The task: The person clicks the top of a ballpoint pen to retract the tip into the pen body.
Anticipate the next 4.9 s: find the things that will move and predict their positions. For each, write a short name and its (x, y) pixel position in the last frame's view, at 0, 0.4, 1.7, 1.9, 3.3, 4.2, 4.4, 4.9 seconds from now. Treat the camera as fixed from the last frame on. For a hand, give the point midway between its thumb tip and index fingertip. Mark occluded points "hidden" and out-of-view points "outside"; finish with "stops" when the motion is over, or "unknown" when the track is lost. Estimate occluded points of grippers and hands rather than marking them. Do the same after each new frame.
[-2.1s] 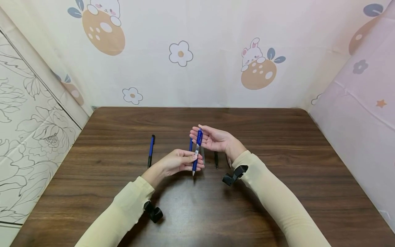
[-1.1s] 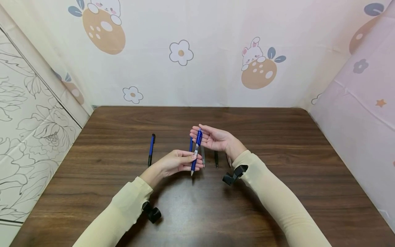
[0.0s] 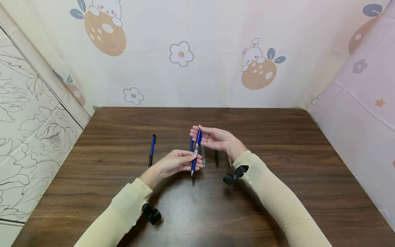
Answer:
blue pen with silver band: (196, 151) (198, 152) (181, 148) (174, 149) (164, 151) stops
left hand: (205, 158) (204, 156) (182, 151) (176, 150) (169, 154) (185, 149) (192, 150) (197, 153)
right hand: (202, 127) (202, 127) (206, 130) (209, 130) (210, 133) (212, 135) (210, 137) (209, 138)

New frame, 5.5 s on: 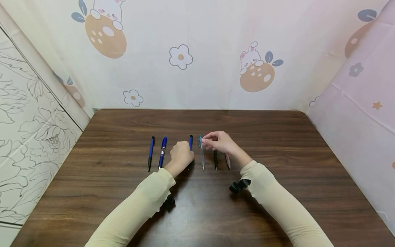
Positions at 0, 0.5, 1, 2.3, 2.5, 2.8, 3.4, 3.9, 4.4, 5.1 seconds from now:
blue pen with black grip: (191, 149) (188, 150) (189, 151) (194, 154) (194, 155) (196, 155) (199, 157) stops
left hand: (197, 154) (191, 156) (195, 157) (200, 156) (200, 156) (202, 157) (204, 159) stops
right hand: (208, 141) (210, 141) (210, 141) (207, 138) (207, 137) (206, 136) stops

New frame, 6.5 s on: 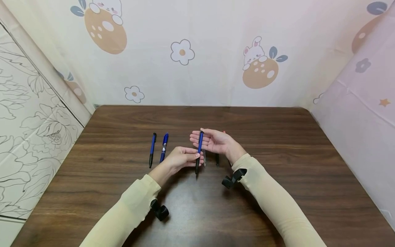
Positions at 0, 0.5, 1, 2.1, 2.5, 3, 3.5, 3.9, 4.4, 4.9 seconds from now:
blue pen with black grip: (199, 153) (200, 153) (200, 153) (200, 154) (203, 153) (203, 145) (199, 144) (201, 146) stops

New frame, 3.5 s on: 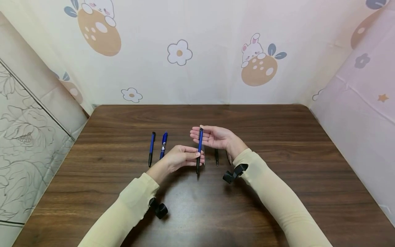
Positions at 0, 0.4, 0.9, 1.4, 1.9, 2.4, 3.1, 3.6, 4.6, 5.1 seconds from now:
blue pen with black grip: (199, 151) (202, 154) (205, 158) (203, 157) (189, 148) (178, 148) (176, 151) (174, 147) stops
left hand: (208, 154) (207, 156) (206, 157) (204, 156) (193, 153) (183, 153) (182, 154) (189, 147) (212, 150) (214, 149)
right hand: (202, 127) (202, 127) (202, 129) (203, 127) (206, 130) (209, 131) (212, 132) (217, 135) (223, 136) (222, 137)

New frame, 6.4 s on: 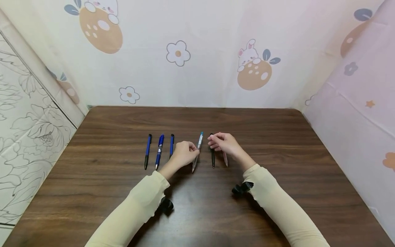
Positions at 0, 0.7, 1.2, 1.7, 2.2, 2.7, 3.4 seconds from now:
right hand: (216, 138) (212, 137) (209, 135) (207, 135) (206, 135) stops

